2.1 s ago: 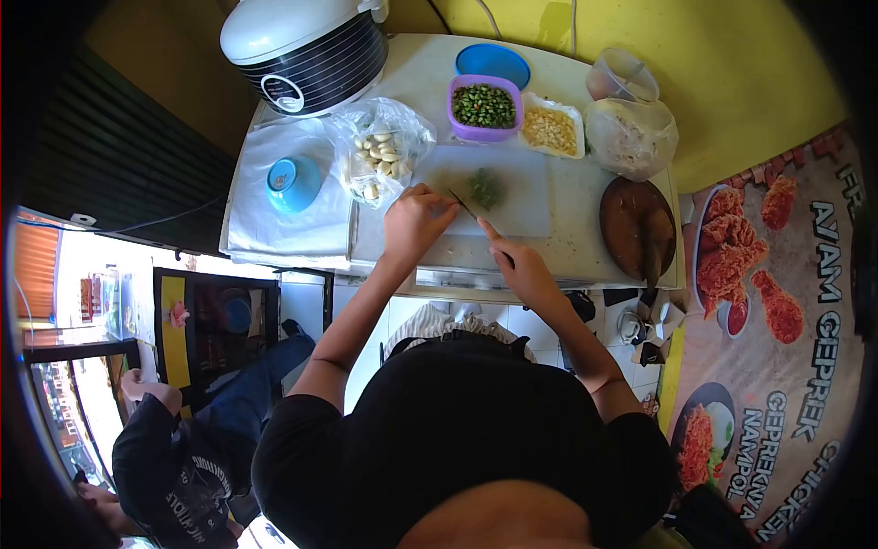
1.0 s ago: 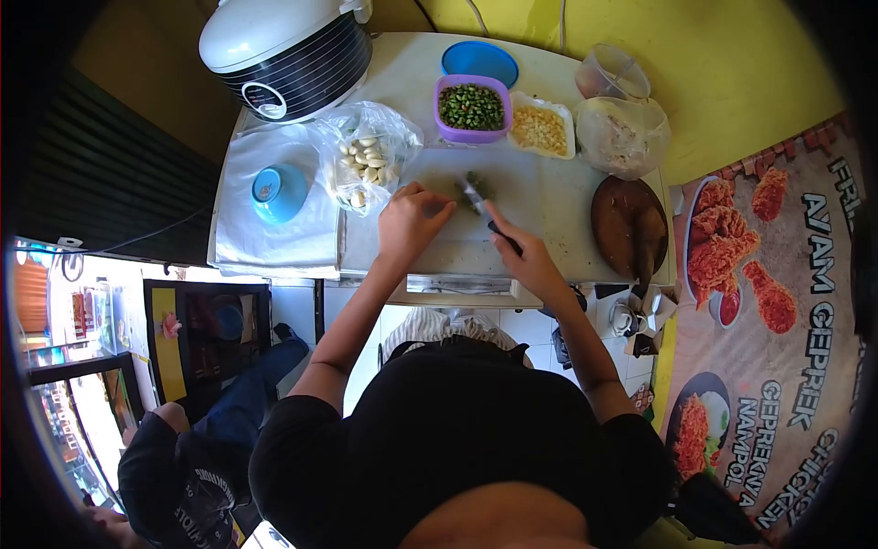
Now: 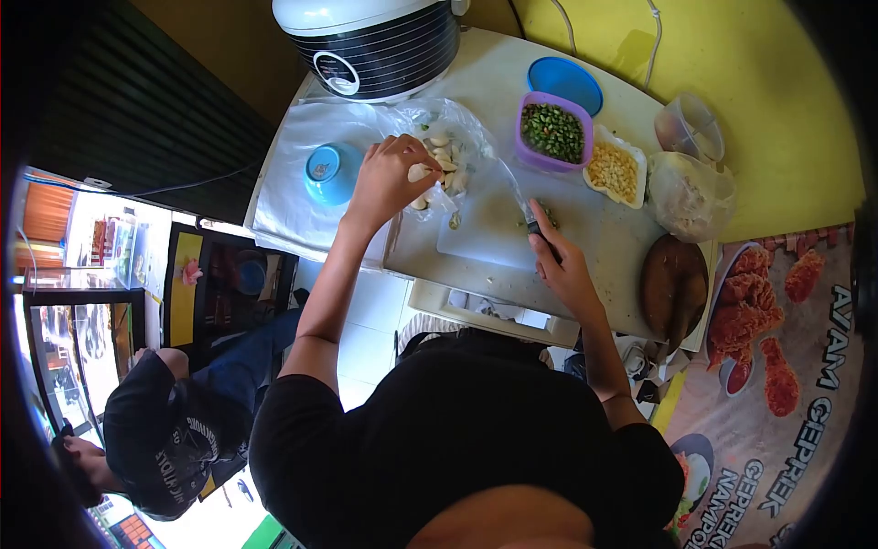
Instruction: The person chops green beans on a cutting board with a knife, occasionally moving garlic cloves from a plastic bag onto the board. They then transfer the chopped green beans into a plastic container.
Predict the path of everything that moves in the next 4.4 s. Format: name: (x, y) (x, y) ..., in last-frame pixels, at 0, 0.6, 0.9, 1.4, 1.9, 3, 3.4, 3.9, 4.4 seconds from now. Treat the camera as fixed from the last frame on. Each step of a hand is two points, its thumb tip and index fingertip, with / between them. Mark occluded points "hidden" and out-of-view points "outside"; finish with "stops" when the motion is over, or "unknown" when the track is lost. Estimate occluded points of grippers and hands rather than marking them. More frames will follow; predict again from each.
black-handled knife: (528, 214) (553, 208) (541, 210) (540, 208) hidden (542, 254) stops
left hand: (433, 176)/(433, 171) (513, 207)/(497, 198) (441, 170)/(430, 163) (433, 158)/(426, 150) (431, 169)/(425, 162) (439, 172)/(432, 162) (439, 167)/(433, 159) (510, 237)/(500, 232) (506, 236)/(502, 229)
right hand: (531, 242)/(532, 203) (555, 236)/(557, 201) (546, 238)/(548, 201) (543, 237)/(544, 199) unknown

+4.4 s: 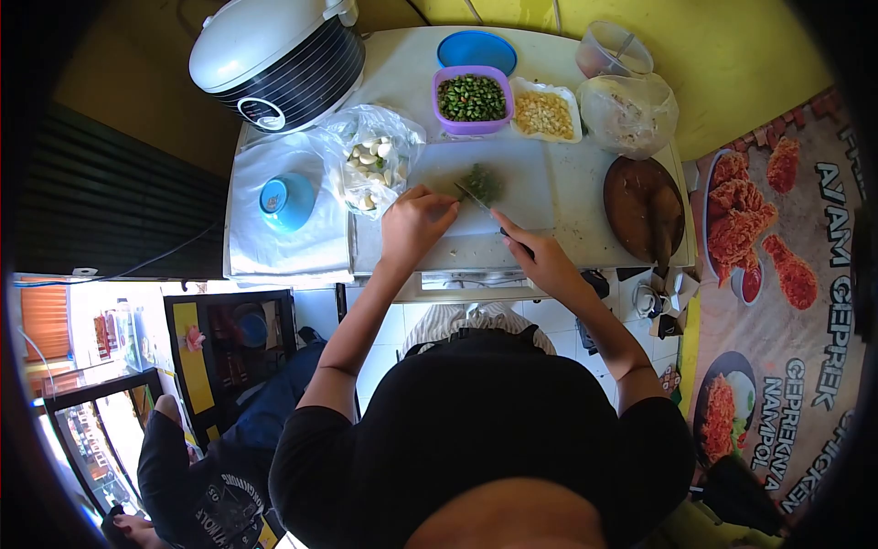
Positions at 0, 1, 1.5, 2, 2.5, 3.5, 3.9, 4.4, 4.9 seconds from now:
left hand: (454, 208)/(449, 203) (453, 206)/(445, 201) (455, 208)/(447, 204) (415, 174)/(417, 161) (373, 170)/(370, 162) (464, 205)/(460, 197) stops
right hand: (506, 245)/(495, 209) (499, 249)/(487, 213) (495, 241)/(483, 204) (512, 231)/(509, 194) (498, 240)/(484, 207) (503, 243)/(495, 205) (504, 247)/(494, 208) (498, 241)/(483, 204) (511, 257)/(503, 220)

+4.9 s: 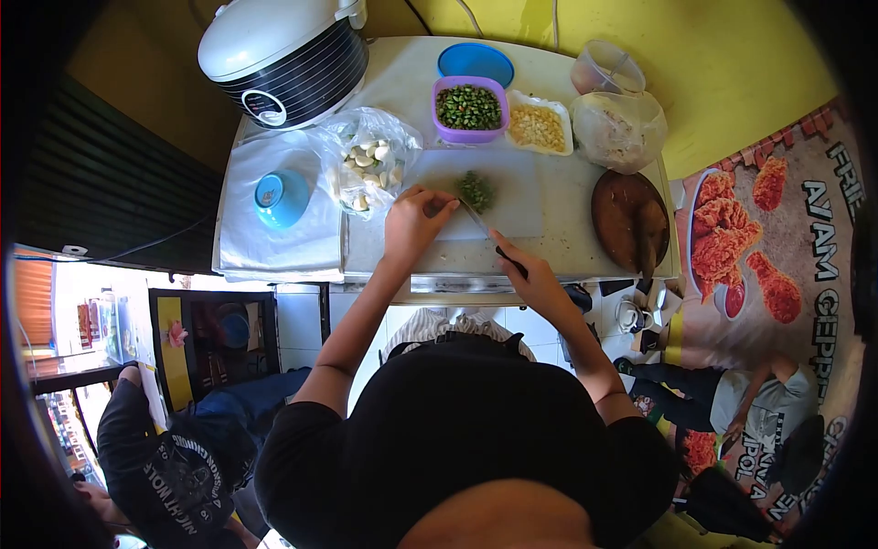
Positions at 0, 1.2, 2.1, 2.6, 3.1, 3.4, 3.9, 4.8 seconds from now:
black-handled knife: (490, 233) (503, 213) (498, 212) (497, 206) (506, 112) (512, 100) (526, 141) (491, 204)
pile of chopped green beans: (475, 191) (480, 190) (483, 192) (481, 189) (476, 99) (474, 193) (474, 193) (463, 200)
left hand: (454, 204)/(448, 199) (483, 205)/(480, 175) (480, 199)/(477, 184) (478, 195)/(474, 180) (478, 101)/(473, 87) (473, 101)/(471, 88) (476, 112)/(470, 99) (437, 212)/(435, 189)
right hand: (500, 262)/(494, 226) (506, 234)/(508, 201) (502, 235)/(500, 203) (503, 231)/(499, 197) (510, 131)/(503, 103) (522, 124)/(514, 94) (532, 166)/(525, 132) (498, 225)/(493, 195)

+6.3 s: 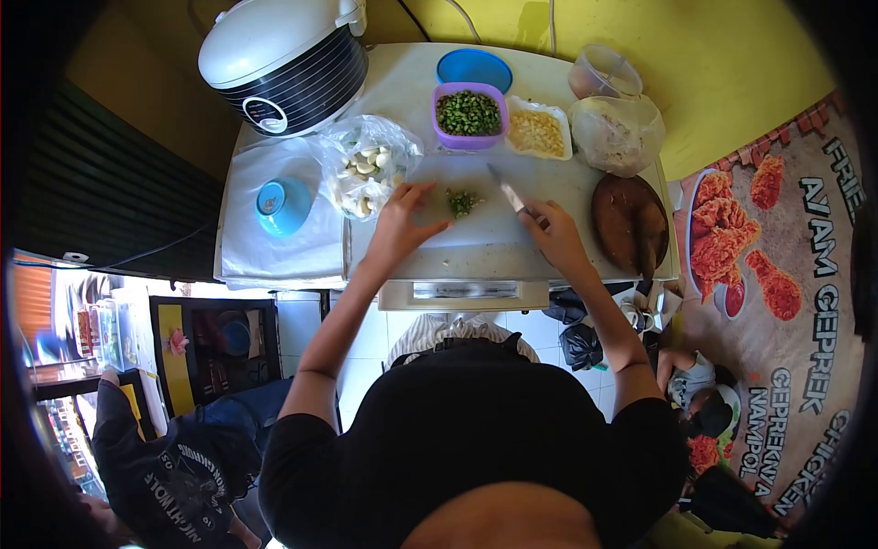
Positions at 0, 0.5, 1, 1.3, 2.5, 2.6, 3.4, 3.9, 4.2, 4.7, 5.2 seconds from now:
black-handled knife: (517, 203) (490, 221) (488, 224) (488, 219) (527, 130) (527, 130) (507, 123) (515, 119) stops
left hand: (445, 223)/(433, 184) (471, 213)/(466, 186) (468, 210)/(468, 195) (469, 203)/(466, 189) (465, 125)/(466, 115) (464, 124)/(466, 115) (473, 100)/(467, 95) (463, 147)/(464, 142) (466, 155)/(469, 151) (464, 110)/(467, 100) (456, 128)/(457, 120)
right hand: (520, 218)/(521, 200) (491, 235)/(491, 213) (488, 235)/(486, 215) (485, 230)/(485, 207) (532, 140)/(529, 120) (533, 143)/(530, 123) (513, 137)/(512, 118) (517, 135)/(519, 114) stops

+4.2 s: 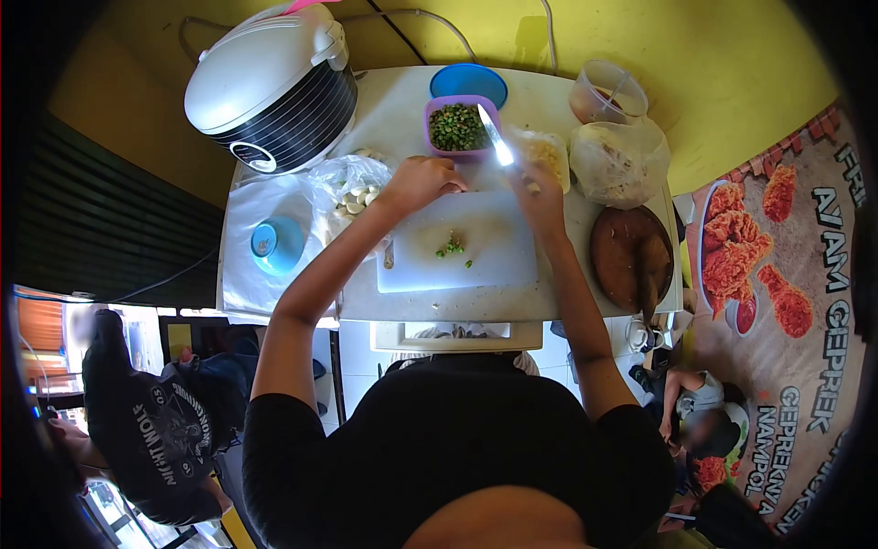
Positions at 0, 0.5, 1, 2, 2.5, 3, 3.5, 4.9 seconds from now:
black-handled knife: (506, 155) (507, 158) (511, 157) (473, 265) (510, 239) (497, 221) (505, 255) (503, 259)
left hand: (457, 191)/(460, 186) (452, 146)/(455, 133) (444, 165)/(445, 155) (401, 259)/(406, 241) (412, 257)/(419, 239) (423, 254)/(425, 238) (466, 237)/(466, 229) (470, 239)/(468, 233)
right hand: (509, 172)/(510, 149) (509, 173)/(511, 150) (512, 173)/(513, 150) (494, 275)/(477, 259) (529, 240)/(511, 234) (508, 229)/(497, 218) (513, 267)/(508, 248) (507, 284)/(505, 250)

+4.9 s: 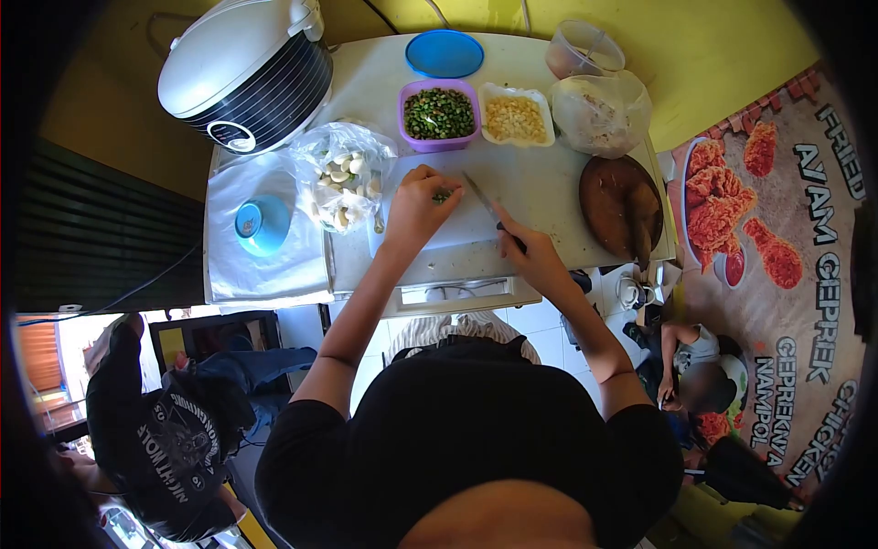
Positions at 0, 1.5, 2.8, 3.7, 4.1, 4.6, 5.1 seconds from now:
black-handled knife: (495, 213) (460, 229) (482, 134) (468, 230) (463, 172) (502, 159) (510, 193)
pile of chopped green beans: (442, 195) (434, 198) (438, 114) stops
left hand: (461, 195)/(458, 190) (443, 211)/(438, 185) (427, 125)/(419, 107) (439, 209)/(437, 194) (429, 154)/(430, 137) (425, 168)/(433, 149) (432, 139)/(437, 125)
right hand: (501, 238)/(496, 204) (461, 246)/(459, 207) (487, 156)/(479, 119) (471, 244)/(462, 211) (467, 192)/(458, 157) (500, 173)/(494, 139) (511, 208)/(509, 176)

